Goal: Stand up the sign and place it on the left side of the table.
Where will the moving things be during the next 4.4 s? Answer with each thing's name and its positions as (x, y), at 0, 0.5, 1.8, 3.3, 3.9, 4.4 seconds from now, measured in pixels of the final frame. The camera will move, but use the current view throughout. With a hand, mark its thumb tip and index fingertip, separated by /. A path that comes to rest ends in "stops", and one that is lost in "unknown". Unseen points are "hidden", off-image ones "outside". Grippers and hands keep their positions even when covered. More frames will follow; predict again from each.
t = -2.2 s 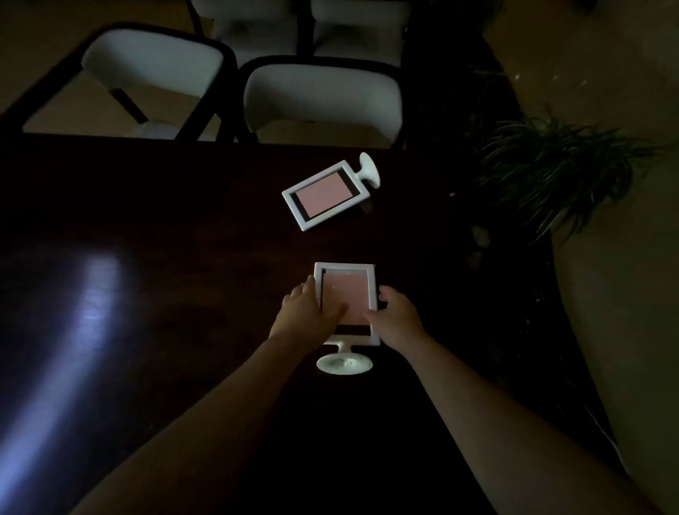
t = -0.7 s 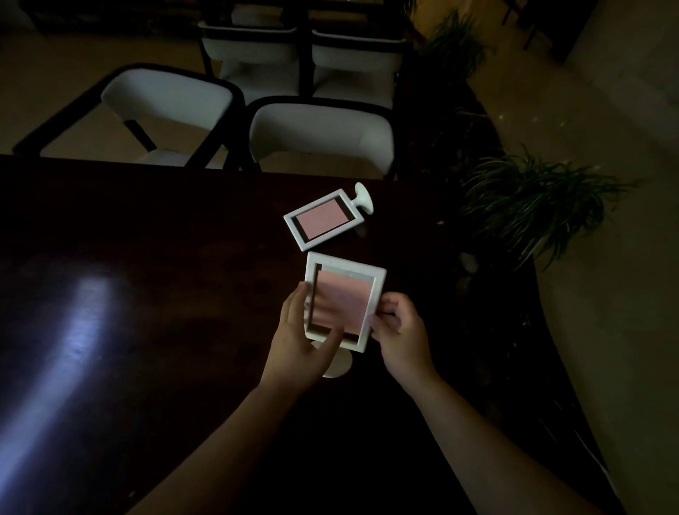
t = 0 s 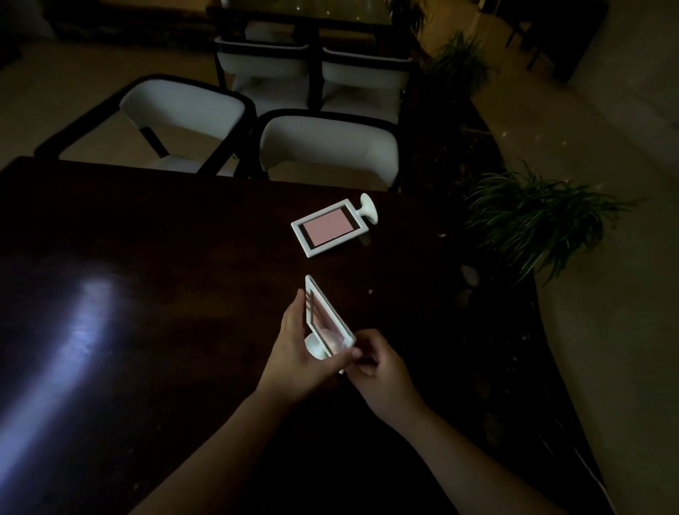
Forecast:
white sign stand with pink and green card: (327, 319) (325, 321) (314, 320) (306, 315) (255, 312) (197, 319)
left hand: (357, 355)/(303, 287) (363, 338)/(297, 270) (282, 325)/(249, 283) (306, 404)/(296, 361) (246, 404)/(245, 359) (199, 414)/(196, 366)
right hand: (344, 362)/(345, 344) (311, 256)/(300, 250) (353, 308)/(356, 278) (313, 391)/(312, 354) (256, 390)/(262, 354) (207, 398)/(213, 359)

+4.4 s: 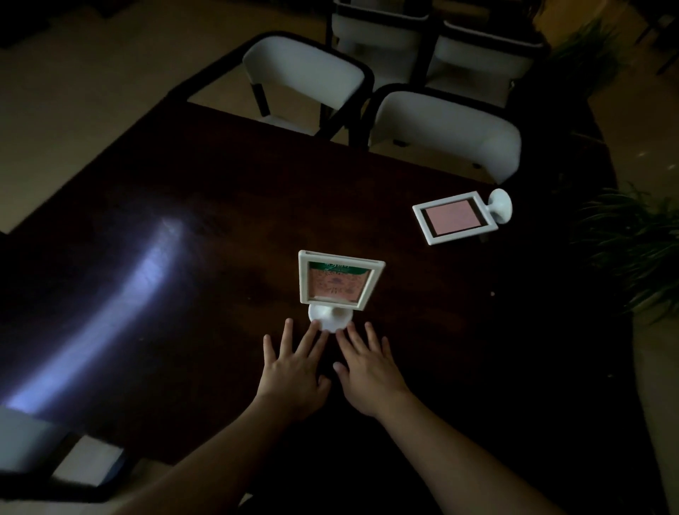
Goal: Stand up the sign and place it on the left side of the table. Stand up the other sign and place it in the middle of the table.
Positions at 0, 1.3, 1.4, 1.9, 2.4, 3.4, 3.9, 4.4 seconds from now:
white sign stand with pink and green card: (337, 284) (191, 221) (177, 213) (134, 183) (117, 167) (103, 162) stops
left hand: (329, 374)/(325, 327) (162, 290)/(166, 254) (150, 283)/(153, 246) (110, 250)/(110, 216) (99, 233)/(97, 202) (168, 282)/(169, 231) (300, 394)/(293, 308) (397, 366)/(378, 275)
right hand: (335, 360)/(339, 325) (171, 279)/(182, 252) (159, 272)/(169, 246) (119, 240)/(129, 217) (109, 226)/(116, 203) (193, 278)/(219, 243) (321, 387)/(349, 327) (436, 358)/(463, 297)

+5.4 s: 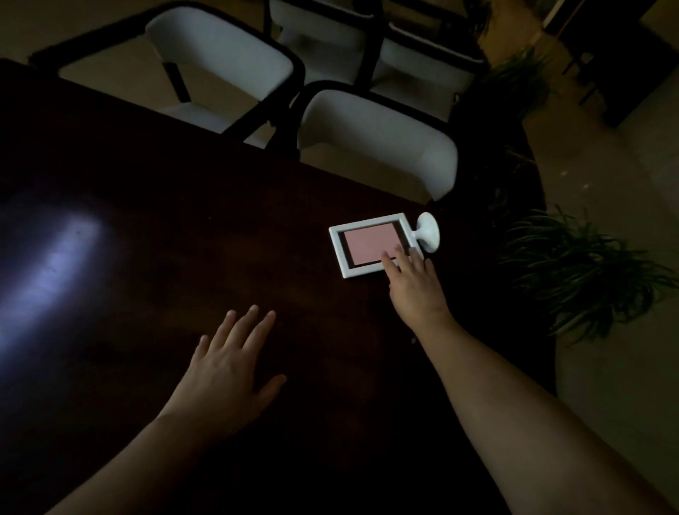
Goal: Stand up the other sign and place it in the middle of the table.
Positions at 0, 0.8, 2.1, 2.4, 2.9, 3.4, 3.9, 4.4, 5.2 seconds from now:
white sign stand with pink card: (373, 244) (366, 264) (401, 311) (399, 310) (393, 312) (344, 327) (271, 341) (187, 345) (52, 295)
left hand: (286, 375)/(269, 304) (296, 379)/(281, 306) (373, 401)/(375, 341) (378, 397)/(375, 339) (359, 399)/(366, 348) (300, 426)/(309, 366) (223, 460)/(235, 392) (157, 484)/(166, 410) outside
right hand: (397, 281)/(387, 248) (391, 292)/(380, 270) (426, 370)/(437, 346) (394, 392)/(400, 355) (378, 395)/(379, 356) (323, 417)/(326, 372) (247, 448)/(250, 397) (178, 465)/(187, 407) outside/(20, 351)

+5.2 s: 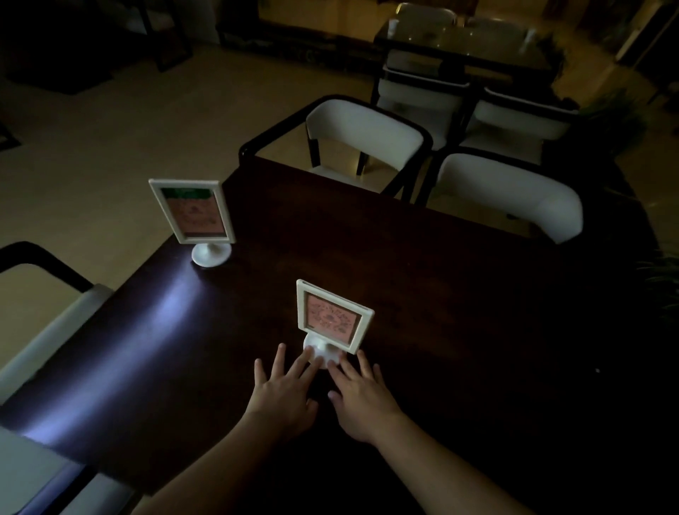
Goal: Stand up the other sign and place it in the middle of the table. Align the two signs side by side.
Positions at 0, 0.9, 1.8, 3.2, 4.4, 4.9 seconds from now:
white sign stand with pink and green card: (196, 213) (196, 213) (196, 213) (203, 218) (209, 223) (207, 226)
white sign stand with pink card: (331, 319) (286, 259) (272, 239) (238, 225) (231, 226) (232, 228)
left hand: (317, 398)/(319, 352) (261, 325)/(265, 289) (244, 315)/(248, 275) (177, 190)/(199, 159) (187, 188)/(211, 184) (184, 190)/(208, 188)
right hand: (330, 389)/(330, 355) (276, 319)/(279, 293) (269, 307)/(273, 278) (251, 209)/(253, 177) (241, 209)/(236, 203) (242, 213)/(235, 204)

